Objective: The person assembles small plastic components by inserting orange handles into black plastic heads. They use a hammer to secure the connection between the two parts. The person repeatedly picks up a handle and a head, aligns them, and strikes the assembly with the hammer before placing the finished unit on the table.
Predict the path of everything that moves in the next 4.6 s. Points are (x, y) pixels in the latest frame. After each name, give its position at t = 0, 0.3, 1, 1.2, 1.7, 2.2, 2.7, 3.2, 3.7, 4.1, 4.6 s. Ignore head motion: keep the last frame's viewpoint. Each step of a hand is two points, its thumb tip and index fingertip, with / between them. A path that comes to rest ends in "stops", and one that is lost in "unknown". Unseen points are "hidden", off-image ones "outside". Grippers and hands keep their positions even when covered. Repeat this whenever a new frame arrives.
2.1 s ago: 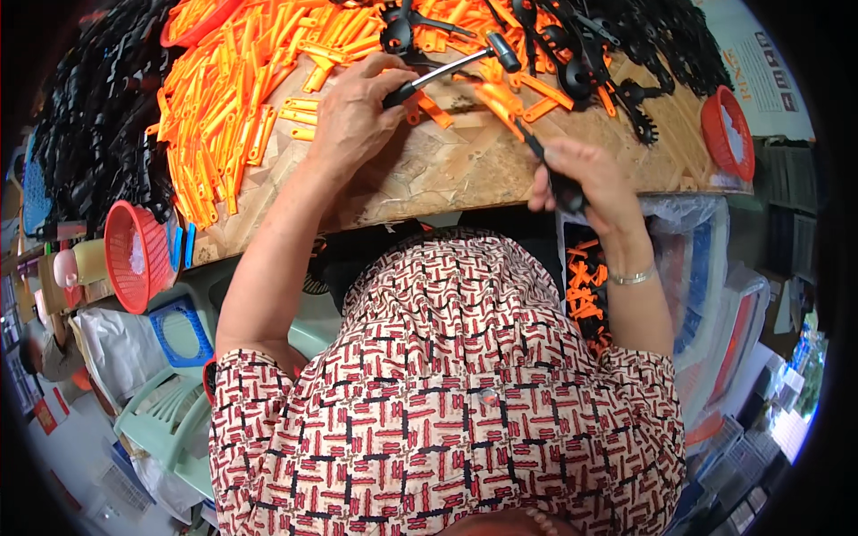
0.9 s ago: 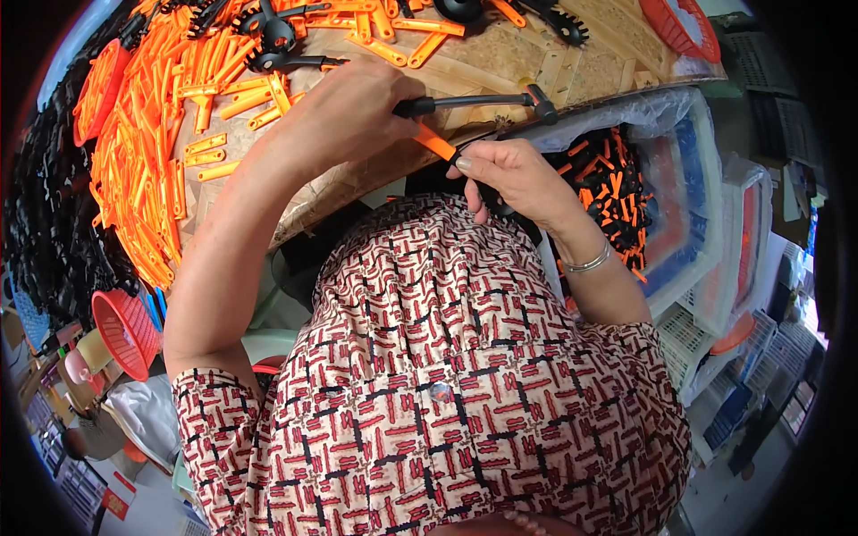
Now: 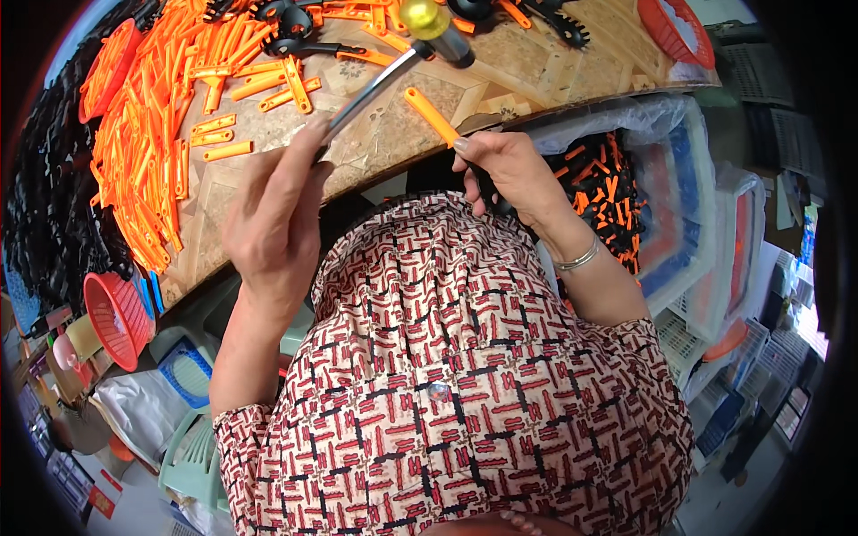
small mallet with black grip: (375, 90) (365, 119) (230, 107) (237, 104) (291, 77) (220, 66) (303, 62) (452, 82) (468, 96) (379, 139) (348, 152)
black pasta server with orange handle: (335, 50) (335, 50) (335, 50) (336, 40) (437, 90) (420, 139) (450, 153) (450, 151) (455, 151) (450, 152) (445, 152)
orange handle half: hidden hidden (269, 98) (269, 98) (269, 98) (269, 98) (309, 86) (423, 131) (434, 127) (421, 120) (421, 133)
left hand: (330, 163)/(333, 116) (322, 182)/(331, 142) (248, 159)/(243, 139) (254, 160)/(242, 136) (305, 119)/(280, 122) (241, 106)/(227, 105) (298, 118)/(295, 94) (410, 135)/(407, 125) (423, 124)/(421, 95) (329, 183)/(337, 141) (318, 196)/(325, 163)
right hand: (459, 138)/(458, 171) (457, 140)/(452, 166) (441, 52)/(447, 44) (345, 47)/(362, 36) (461, 97)/(435, 78) (434, 152)/(419, 128) (454, 159)/(442, 139) (452, 155)/(441, 137) (452, 145)/(454, 144) (446, 150)/(449, 146) (444, 151)/(451, 145)

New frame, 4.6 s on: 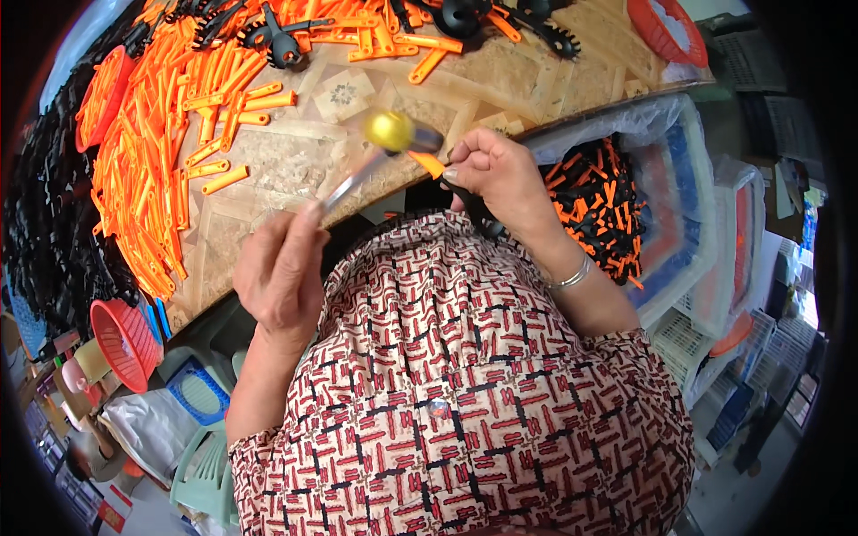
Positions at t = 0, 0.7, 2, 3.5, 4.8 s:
small mallet with black grip: (351, 182) (321, 146) (317, 154) (258, 140) (450, 130)
black pasta server with orange handle: hidden hidden outside (449, 42) (437, 175)
orange handle half: hidden hidden hidden (240, 173) (410, 161)
left hand: (323, 226)/(329, 196) (302, 203)/(292, 170) (311, 205)/(292, 175) (236, 182)/(225, 169) (400, 159)/(399, 137)
right hand: (446, 173)/(453, 166) (485, 15)/outside outside (476, 63)/(461, 49) (442, 182)/(438, 190)

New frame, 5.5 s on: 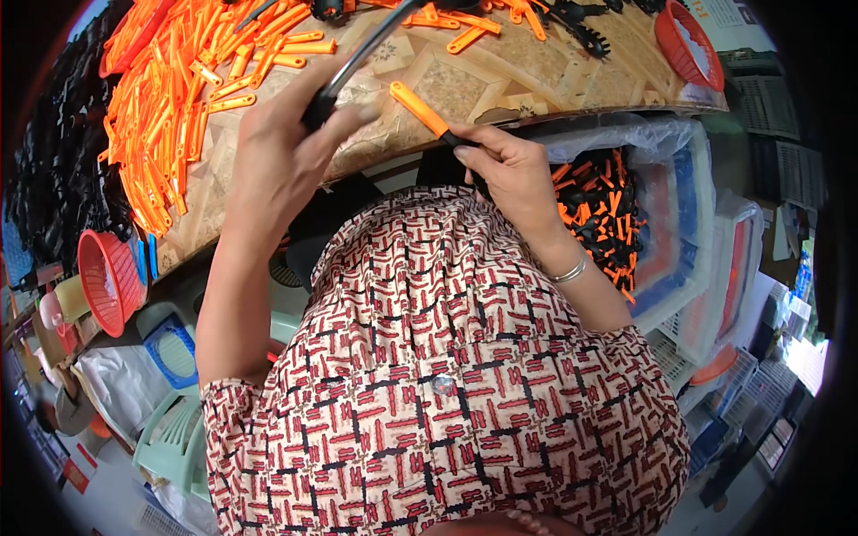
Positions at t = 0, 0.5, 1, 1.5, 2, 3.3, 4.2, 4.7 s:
small mallet with black grip: (362, 54) (379, 100) (372, 135) (282, 105) (238, 118) (347, 43) (247, 107) (253, 98)
orange handle half: (418, 109) (426, 117) (441, 128) hidden hidden hidden hidden hidden
black utensil head: hidden hidden hidden hidden hidden (472, 95) (467, 79) (428, 82)
left hand: (351, 110)/(348, 68) (339, 161)/(345, 114) (329, 190)/(331, 151) (280, 152)/(279, 128) (260, 150)/(263, 132) (333, 82)/(319, 66) (309, 103)/(303, 76) (323, 100)/(323, 80)
right hand: (457, 152)/(452, 133) (461, 158)/(458, 154) (470, 157)/(468, 157) (515, 11)/outside outside (451, 77)/(437, 49) (451, 60)/(444, 39) (419, 87)/(411, 74)

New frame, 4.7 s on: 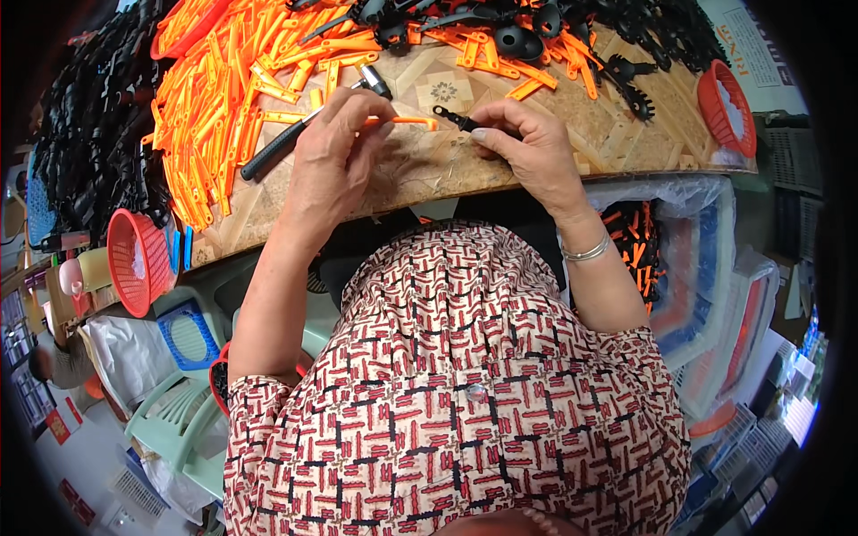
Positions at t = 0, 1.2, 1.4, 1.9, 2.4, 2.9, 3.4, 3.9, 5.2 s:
black utensil head: (485, 129) (485, 148) (485, 147) (500, 149) (559, 183) (532, 164) (519, 158) (520, 156) (525, 162)
orange handle half: (405, 122) (437, 140) (440, 135) (451, 134) (514, 152) (468, 157) (469, 161) (473, 161) (480, 144)
orange handle half: hidden hidden hidden hidden (513, 82) (471, 138) (453, 174) (461, 164) (480, 140)
left hand: (385, 131)/(388, 113) (424, 148)/(426, 133) (427, 143)/(425, 133) (437, 126)/(432, 108) (485, 78)/(480, 70) (422, 136)/(441, 118) (434, 167)/(451, 144) (425, 167)/(456, 140) (435, 152)/(453, 121)
right hand: (476, 133)/(470, 118) (469, 156)/(460, 140) (468, 154)/(465, 143) (497, 151)/(486, 128) (563, 193)/(552, 166) (527, 176)/(514, 154) (500, 173)/(495, 148) (498, 168)/(493, 146) (507, 162)/(513, 147)

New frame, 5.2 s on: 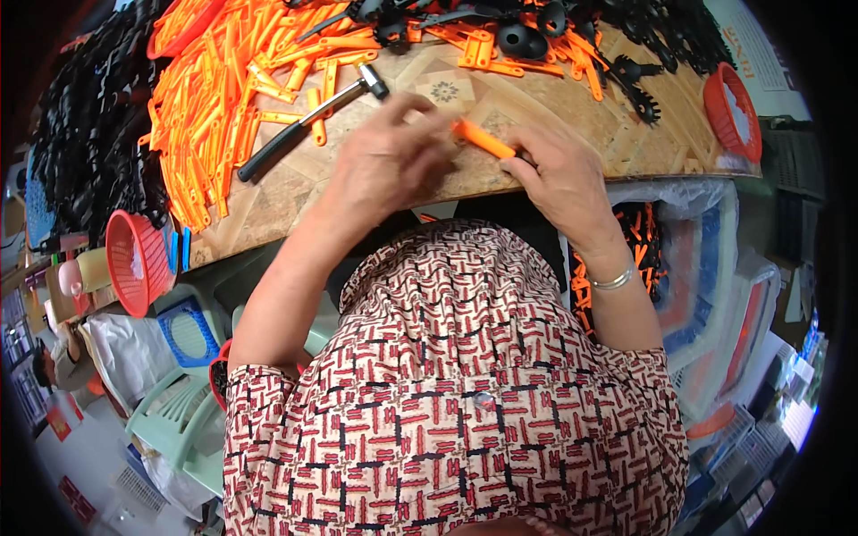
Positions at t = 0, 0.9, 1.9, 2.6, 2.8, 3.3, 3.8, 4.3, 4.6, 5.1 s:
small mallet with black grip: (314, 115) (444, 182) (295, 140) (244, 141) stops
black utensil head: (528, 161) (509, 232) hidden hidden hidden hidden hidden hidden hidden hidden
orange handle half: (483, 142) (483, 162) hidden hidden hidden hidden hidden hidden hidden hidden
orange handle half: (483, 138) (481, 156) hidden hidden hidden hidden hidden hidden hidden hidden
black pasta server head: hidden hidden hidden outside (528, 86) (498, 136) (474, 145) (463, 159) (466, 166) (457, 178)
orange handle half: hidden hidden hidden (322, 118) (320, 110) (314, 89) (430, 137) (420, 159) (427, 162) (431, 178)
left hand: (437, 150)/(456, 118) (377, 218)/(405, 184) (283, 182)/(273, 157) (262, 144)/(247, 124) (340, 91)/(321, 79) (310, 105)/(309, 92) (392, 151)/(424, 121) (396, 163)/(420, 134) (399, 165)/(425, 136) (405, 154)/(413, 128)
right hand: (510, 161)/(517, 146) (498, 202)/(502, 168) (524, 32)/(528, 13) outside (522, 92)/(500, 81) (482, 124)/(463, 124) (459, 145)/(444, 148) (450, 167)/(433, 169) (454, 176)/(436, 176) (464, 184)/(451, 170)

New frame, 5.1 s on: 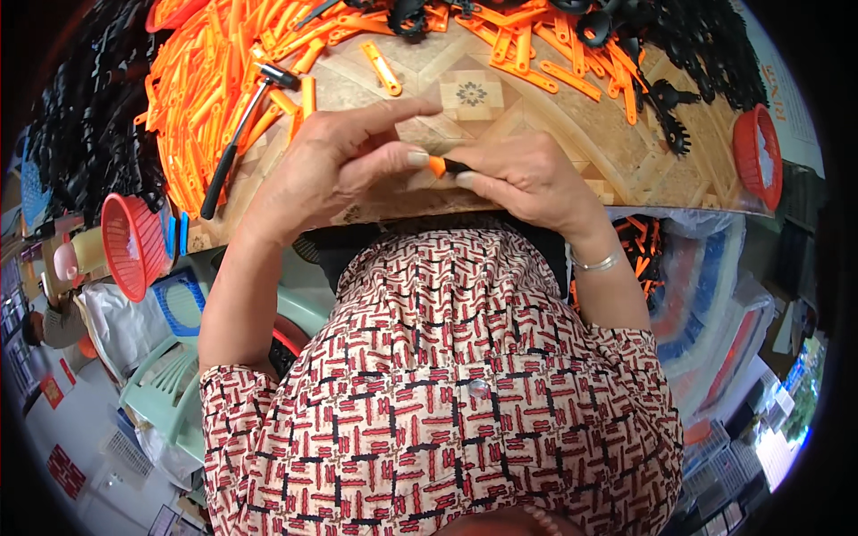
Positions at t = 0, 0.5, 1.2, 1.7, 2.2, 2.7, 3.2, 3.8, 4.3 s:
black pasta server head: (460, 167) (532, 135) (509, 146) (504, 142) (515, 142) (527, 142) stops
orange handle half: (433, 165) (466, 137) (456, 138) (452, 135) (468, 128) (443, 137) stops
orange handle half: (381, 67) (394, 70) (452, 125) (450, 131) (465, 124) (443, 133) stops
black ladle head: hidden hidden hidden hidden hidden outside outside (549, 42) (557, 46)
left hand: (408, 142)/(418, 113) (371, 77)/(393, 59) (443, 108)/(430, 100) (439, 123)/(423, 111) (452, 130)/(457, 111) (322, 115)/(311, 104) (362, 68)/(358, 51) outside (341, 13)/outside
right hand: (466, 175)/(455, 159) (518, 152)/(522, 126) (491, 157)/(497, 141) (499, 156)/(481, 128) (502, 147)/(481, 115) (558, 60)/(563, 35) outside (541, 35)/(551, 0) (543, 16)/(537, 5)

